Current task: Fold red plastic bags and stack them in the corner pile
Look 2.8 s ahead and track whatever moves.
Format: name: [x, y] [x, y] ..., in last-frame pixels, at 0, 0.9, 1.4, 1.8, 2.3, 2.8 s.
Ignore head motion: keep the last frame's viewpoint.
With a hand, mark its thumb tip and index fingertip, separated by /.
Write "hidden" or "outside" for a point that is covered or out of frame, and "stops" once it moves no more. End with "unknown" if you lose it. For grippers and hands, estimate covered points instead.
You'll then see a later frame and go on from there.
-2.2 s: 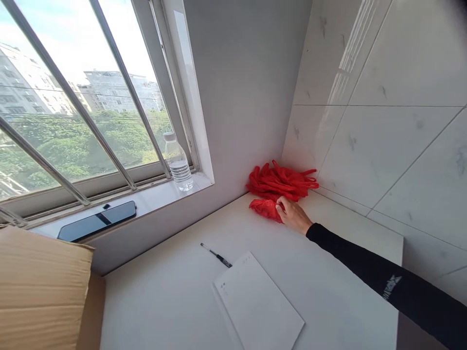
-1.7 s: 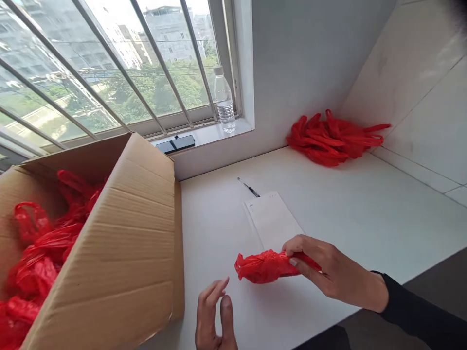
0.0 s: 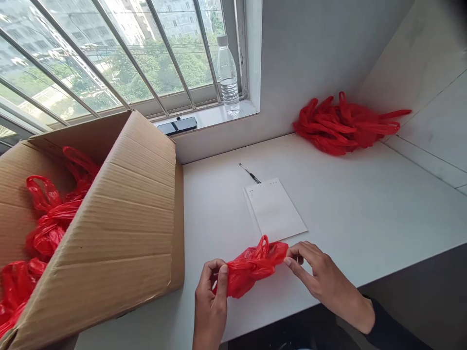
red plastic bag: [251, 267] [254, 272] [256, 272] [267, 283] [248, 291] [252, 284]
left hand: [228, 266]/[230, 268] [231, 279]/[234, 274] [226, 293]/[220, 297] [235, 283]/[221, 278] [222, 300]/[212, 285] [226, 294]/[215, 309]
right hand: [284, 259]/[287, 267] [281, 263]/[283, 271] [292, 253]/[288, 259] unknown

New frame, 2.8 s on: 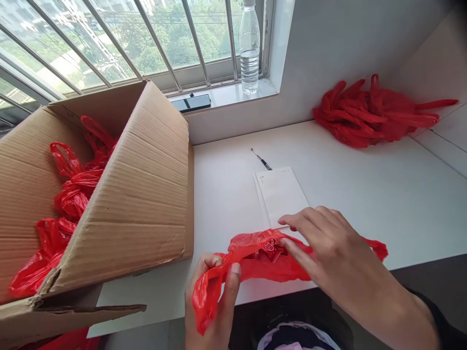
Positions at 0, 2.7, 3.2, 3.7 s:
red plastic bag: [263, 259] [249, 262] [252, 262] [264, 265]
left hand: [237, 265]/[225, 276] [235, 261]/[233, 249] [238, 264]/[234, 248] [245, 271]/[239, 249]
right hand: [293, 242]/[279, 237] [249, 245]/[239, 255] [265, 249]/[252, 255] [273, 250]/[257, 243]

